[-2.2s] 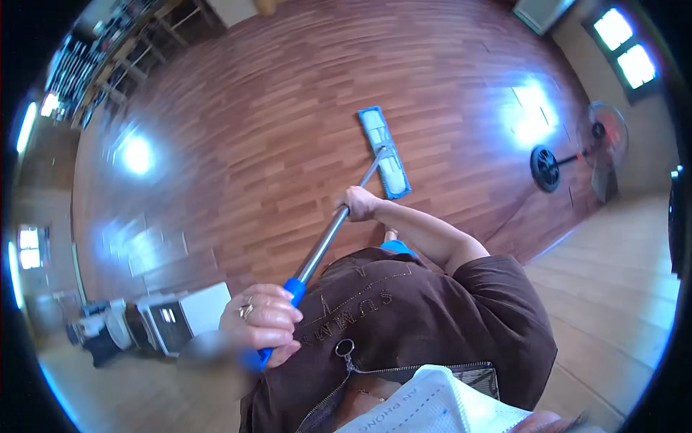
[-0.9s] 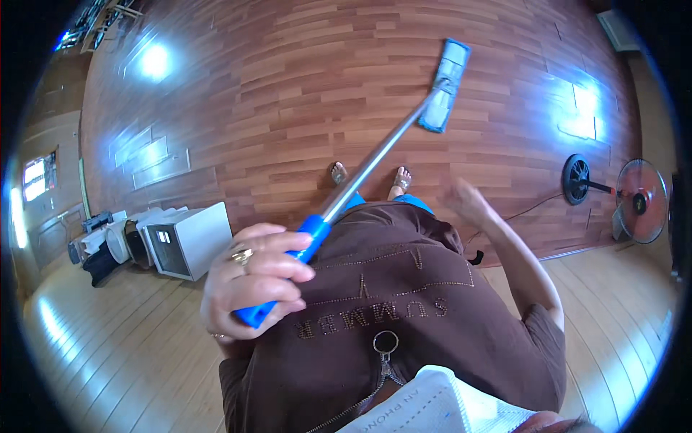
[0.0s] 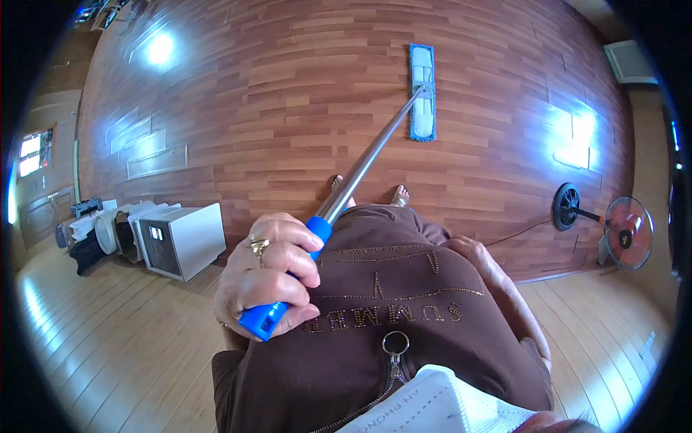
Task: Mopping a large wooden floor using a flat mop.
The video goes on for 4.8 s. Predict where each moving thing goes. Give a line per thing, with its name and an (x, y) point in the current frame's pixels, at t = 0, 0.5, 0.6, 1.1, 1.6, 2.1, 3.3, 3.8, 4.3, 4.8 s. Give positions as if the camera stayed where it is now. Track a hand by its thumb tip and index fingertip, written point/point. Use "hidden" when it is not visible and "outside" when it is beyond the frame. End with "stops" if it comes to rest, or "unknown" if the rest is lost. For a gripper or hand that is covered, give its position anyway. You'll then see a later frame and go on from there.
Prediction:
flat mop with blue pad and metal handle: (373, 152) (364, 163) (364, 161) (430, 162) (430, 147) (316, 184) (263, 273) (252, 153) (439, 128) (529, 223)
left hand: (326, 313)/(302, 299) (328, 294)/(305, 283) (329, 291)/(309, 276) (479, 236)/(492, 213) (450, 173)/(445, 167) (375, 169)/(361, 171) (319, 225)/(314, 228) (302, 149)/(292, 153) (446, 165)/(438, 154) (493, 240)/(496, 241)
right hand: (444, 263)/(440, 249) (440, 243)/(434, 232) (443, 241)/(438, 233) (447, 358)/(492, 345) (442, 360)/(453, 359) (424, 356)/(432, 349) (360, 345)/(348, 343) (315, 259)/(301, 260) (441, 313)/(443, 300) (477, 361)/(497, 357)

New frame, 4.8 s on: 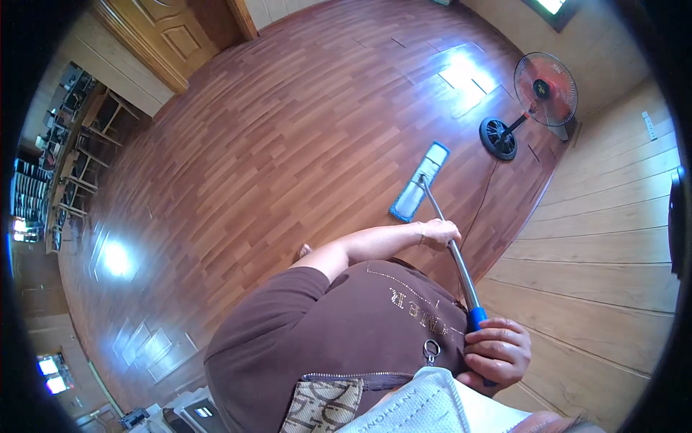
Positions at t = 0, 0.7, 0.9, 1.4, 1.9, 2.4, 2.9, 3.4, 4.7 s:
flat mop with blue pad and metal handle: (441, 218) (317, 184) (264, 212) (226, 298) (244, 289) (341, 189) (462, 194) (422, 129) (236, 179)
left hand: (444, 247)/(448, 244) (358, 195)/(359, 191) (313, 208)/(305, 208) (264, 275)/(260, 284) (285, 267)/(281, 273) (370, 208)/(367, 201) (465, 233)/(467, 229) (439, 171)/(443, 168) (263, 181)/(262, 188)
right hand: (450, 377)/(471, 359) (406, 292)/(413, 267) (359, 275)/(353, 259) (290, 285)/(288, 284) (332, 266)/(329, 268) (436, 301)/(441, 288) (478, 302)/(495, 290) (447, 185)/(454, 186) (307, 130)/(296, 122)

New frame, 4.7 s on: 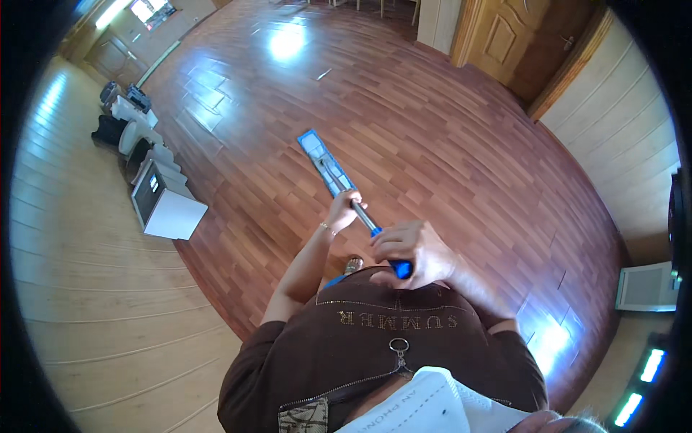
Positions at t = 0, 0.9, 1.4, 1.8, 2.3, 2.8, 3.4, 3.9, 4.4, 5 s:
flat mop with blue pad and metal handle: (344, 189) (312, 211) (370, 194) (483, 212) (519, 279) (500, 288) (437, 215) (344, 164) (264, 212) (268, 209)
left hand: (366, 203)/(358, 204) (309, 311)/(294, 313) (307, 290)/(296, 285) (426, 267)/(428, 255) (491, 293)/(500, 285) (486, 292)/(493, 286) (410, 268)/(402, 254) (342, 246)/(332, 239) (323, 260)/(302, 263) (341, 234)/(321, 237)
right hand: (379, 276)/(388, 261) (311, 249)/(310, 244) (339, 227)/(339, 224) (439, 222)/(441, 219) (499, 275)/(503, 277) (485, 284)/(487, 291) (425, 215)/(436, 222) (336, 196)/(347, 189) (285, 258)/(290, 245) (295, 250)/(295, 248)

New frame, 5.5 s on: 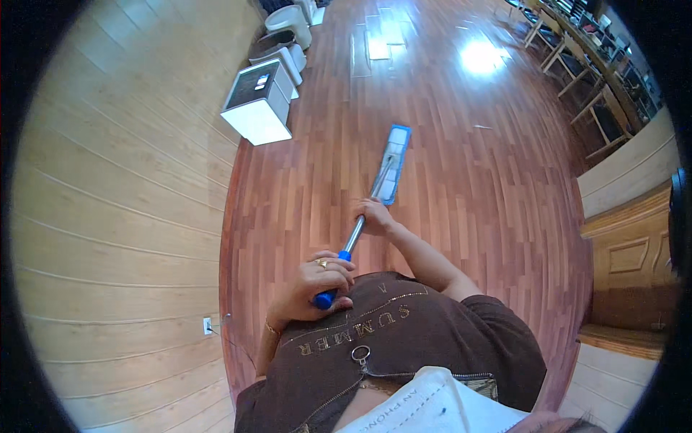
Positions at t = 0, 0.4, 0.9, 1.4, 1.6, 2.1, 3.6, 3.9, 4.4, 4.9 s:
flat mop with blue pad and metal handle: (373, 197) (407, 204) (344, 191) (270, 152) (265, 140) (290, 91) (309, 61) (305, 44) (337, 30) (334, 26)
left hand: (352, 304)/(341, 292) (356, 275)/(358, 262) (268, 212)/(266, 207) (209, 206)/(201, 201) (226, 181)/(219, 174) (267, 113)/(261, 107) (262, 48)/(262, 46) (264, 34)/(265, 32) (292, 57)/(287, 57) (272, 97)/(262, 92)
right hand: (356, 225)/(356, 224) (394, 210)/(403, 212) (353, 203)/(361, 203) (275, 194)/(277, 191) (270, 183)/(272, 179) (292, 130)/(290, 129) (324, 84)/(329, 86) (314, 70)/(318, 71) (340, 31)/(341, 32) (335, 16)/(339, 20)

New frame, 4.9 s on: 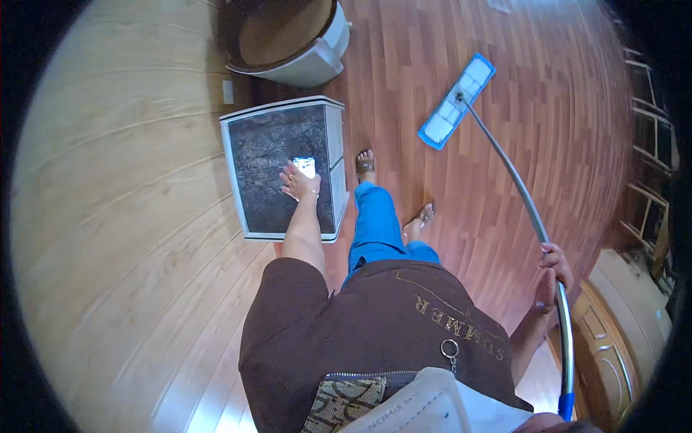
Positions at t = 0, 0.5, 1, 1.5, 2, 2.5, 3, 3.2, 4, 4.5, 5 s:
flat mop with blue pad and metal handle: (524, 195) (529, 171) (528, 169) (524, 168) (522, 167) (524, 168) (525, 170) (524, 170) (522, 167) (552, 188) (501, 171)
left hand: (316, 177)/(288, 162) (317, 181)/(290, 168) (318, 182)/(292, 168) (319, 183)/(293, 167) (318, 182)/(295, 166) (321, 182)/(295, 164) (319, 183)/(294, 165) (318, 182)/(294, 165) (318, 180)/(294, 162) (329, 159)/(303, 141) outside
right hand: (549, 271)/(546, 274) (586, 264)/(576, 271) (586, 259)/(576, 263) (581, 258)/(571, 260) (576, 256)/(568, 259) (577, 255)/(570, 259) (576, 255)/(572, 261) (576, 256)/(568, 261) (574, 253)/(567, 258) (579, 227)/(575, 233) (485, 154)/(487, 160)

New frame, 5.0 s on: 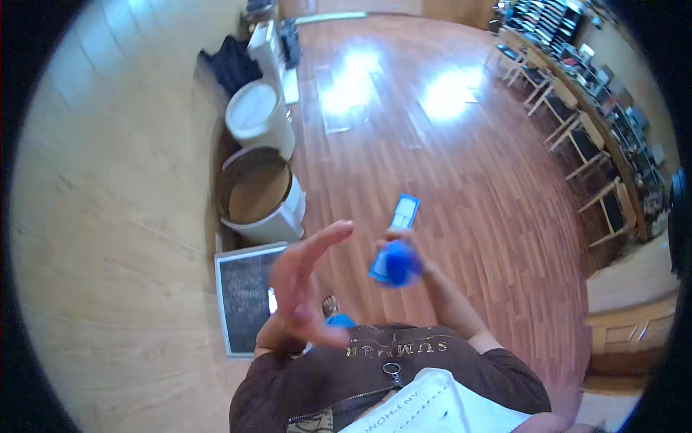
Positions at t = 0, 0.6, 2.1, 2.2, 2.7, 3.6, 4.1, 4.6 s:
flat mop with blue pad and metal handle: (398, 249) (382, 255) (511, 412) (521, 405) (532, 359) (555, 413) outside outside
left hand: (357, 339)/(308, 234) (359, 318)/(367, 326) (514, 423)/(516, 430) (522, 424)/(527, 432) outside/(523, 428) outside outside unknown
right hand: (382, 243)/(385, 246) (361, 255)/(365, 256) (492, 390)/(491, 397) (499, 380)/(498, 387) (500, 333)/(501, 335) (525, 390)/(524, 394) outside outside

